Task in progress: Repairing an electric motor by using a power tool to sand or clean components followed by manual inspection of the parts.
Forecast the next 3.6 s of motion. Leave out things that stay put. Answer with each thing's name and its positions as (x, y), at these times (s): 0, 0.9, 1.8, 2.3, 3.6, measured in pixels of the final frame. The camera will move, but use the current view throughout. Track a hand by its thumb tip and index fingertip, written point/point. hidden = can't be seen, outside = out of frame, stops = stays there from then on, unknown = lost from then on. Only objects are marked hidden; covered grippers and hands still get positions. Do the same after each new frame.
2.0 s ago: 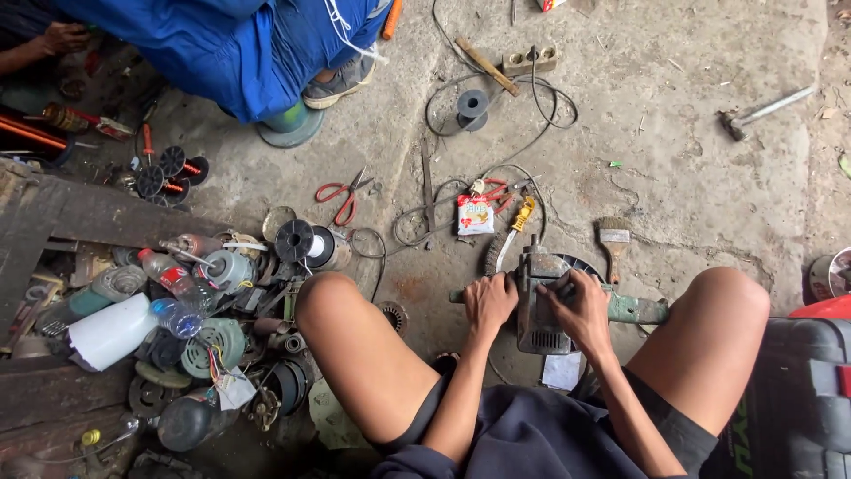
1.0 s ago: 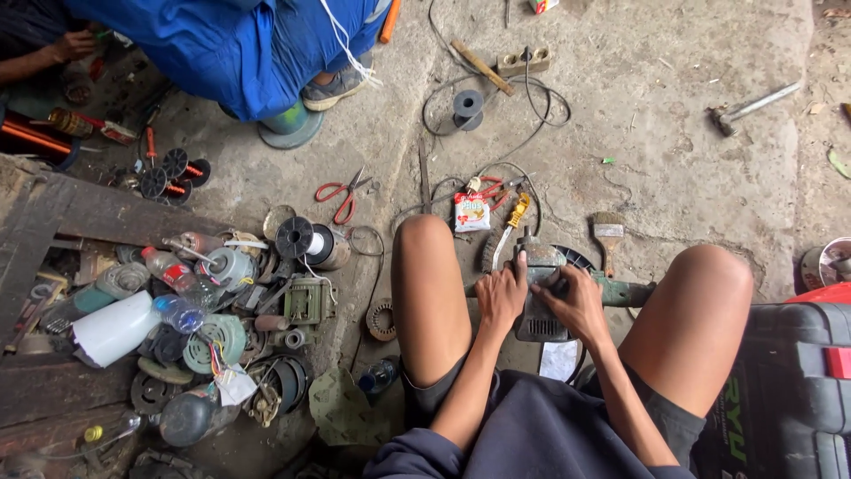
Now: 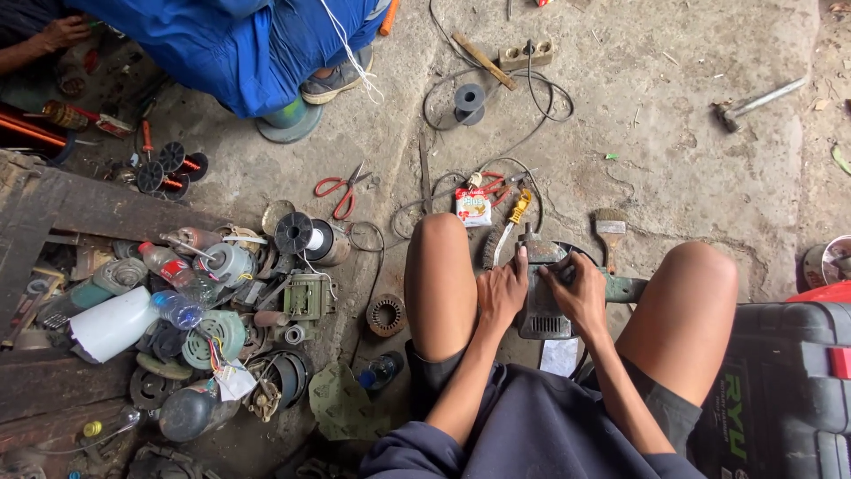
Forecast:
left hand: (520, 255)/(513, 274) (526, 252)/(515, 280) (529, 252)/(518, 280) (522, 263)/(511, 269) (526, 283)/(515, 280)
right hand: (542, 272)/(555, 274) (546, 289)/(554, 284) (549, 285)/(553, 279) (552, 287)/(558, 280) (546, 298)/(551, 288)

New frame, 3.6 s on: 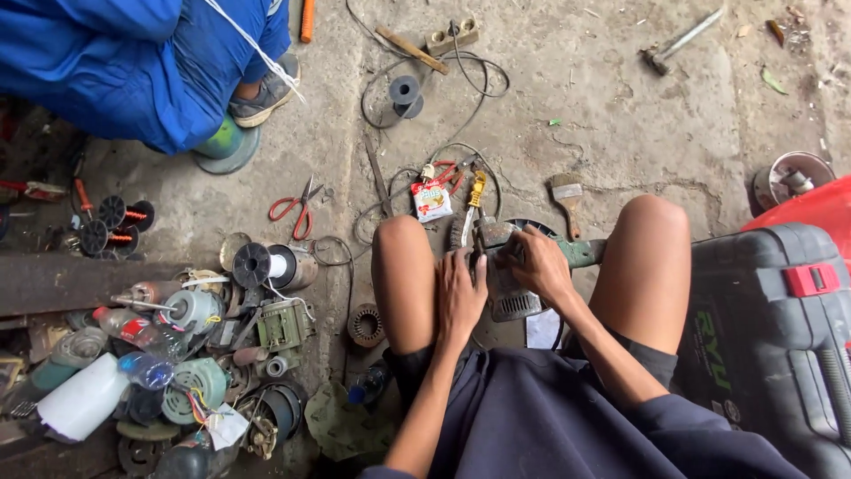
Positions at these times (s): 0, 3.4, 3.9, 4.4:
green and silver electric drill: (508, 270) (504, 262) (506, 252) (508, 256)

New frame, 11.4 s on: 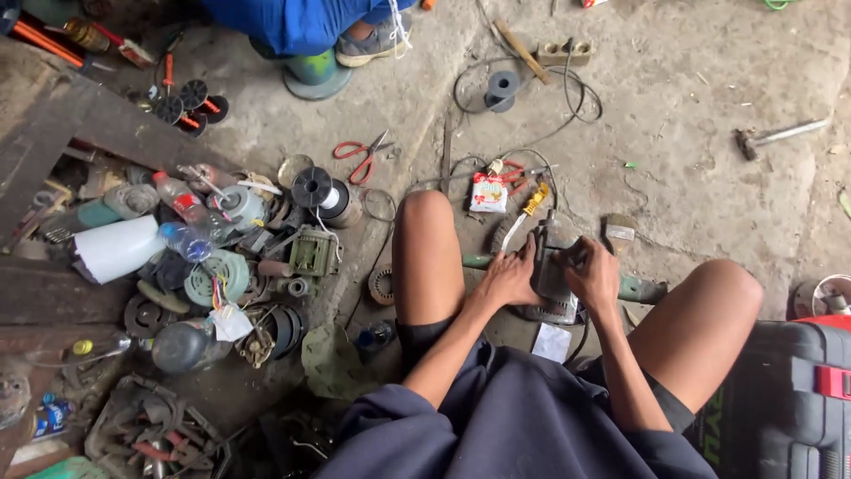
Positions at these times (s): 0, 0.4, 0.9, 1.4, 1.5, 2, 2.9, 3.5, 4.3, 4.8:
green and silver electric drill: (556, 275) (557, 277) (564, 279) (564, 273) (559, 277) (556, 283) (545, 298) (550, 288) (556, 283) (550, 279)
left hand: (545, 305)/(528, 234) (549, 303)/(533, 235) (553, 305)/(536, 239) (538, 301)/(532, 238) (542, 282)/(530, 219) (526, 170)/(521, 144) (516, 261)/(509, 285) (521, 258)/(511, 283) (527, 254)/(516, 277) (522, 250)/(511, 271)
right hand: (565, 264)/(567, 258) (564, 280)/(566, 274) (570, 273)/(576, 266) (564, 282)/(570, 271) (559, 284)/(567, 271) (560, 275)/(567, 265) (552, 283)/(571, 281) (560, 288)/(574, 282) (571, 284)/(579, 277) (558, 282)/(564, 277)

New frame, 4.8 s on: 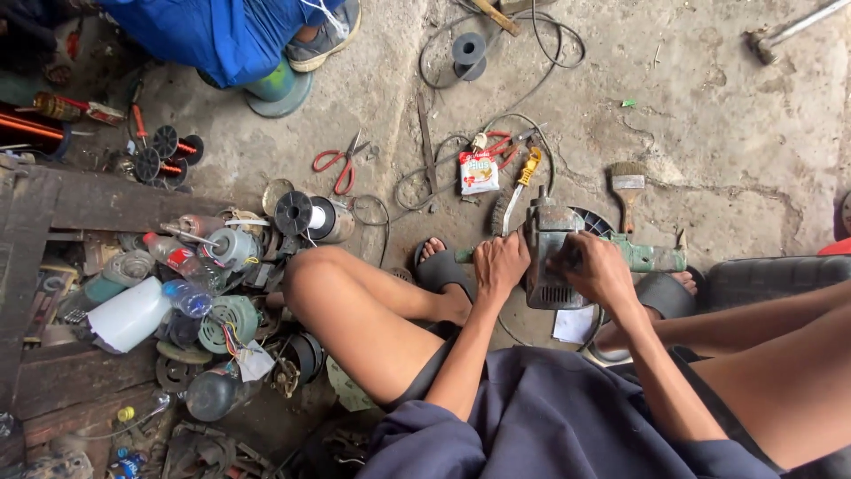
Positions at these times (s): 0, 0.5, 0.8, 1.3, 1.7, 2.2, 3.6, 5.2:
left hand: (518, 231)/(512, 254) (542, 236)/(534, 238) (553, 242)/(554, 239) (542, 244)/(548, 236) (531, 228)/(531, 227) (525, 218)/(520, 225) (539, 224)/(517, 241) (815, 387)/(830, 368)
right hand: (561, 258)/(568, 252) (559, 251)/(572, 250) (557, 247)/(564, 242) (548, 243)/(558, 234) (557, 247)/(569, 241) (563, 246)/(574, 241) (556, 260)/(570, 253) outside

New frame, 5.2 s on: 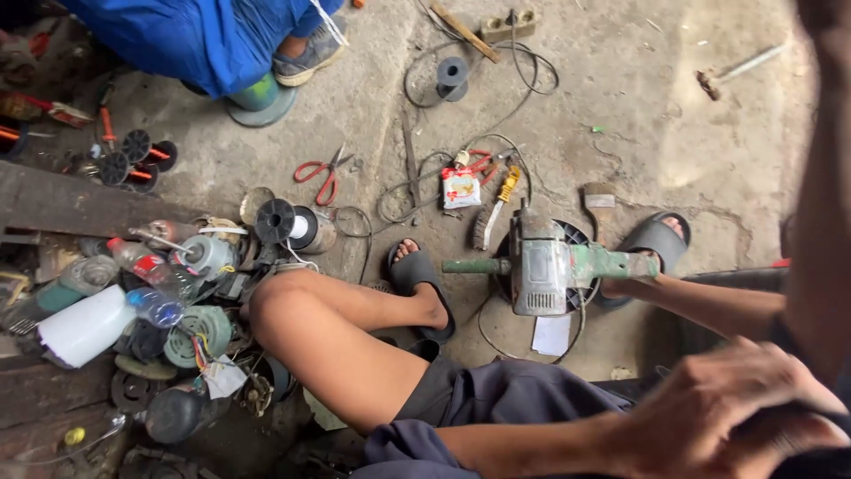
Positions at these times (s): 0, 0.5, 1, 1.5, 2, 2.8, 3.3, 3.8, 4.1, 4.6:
left hand: (775, 374)/(785, 355) (786, 439)/(796, 405) (740, 374)/(742, 342) (500, 212)/(492, 219) (525, 226)/(508, 255) (506, 230)/(497, 266) (509, 232)/(501, 265) (507, 233)/(497, 260) (516, 216)/(503, 210) (496, 208)/(516, 160)

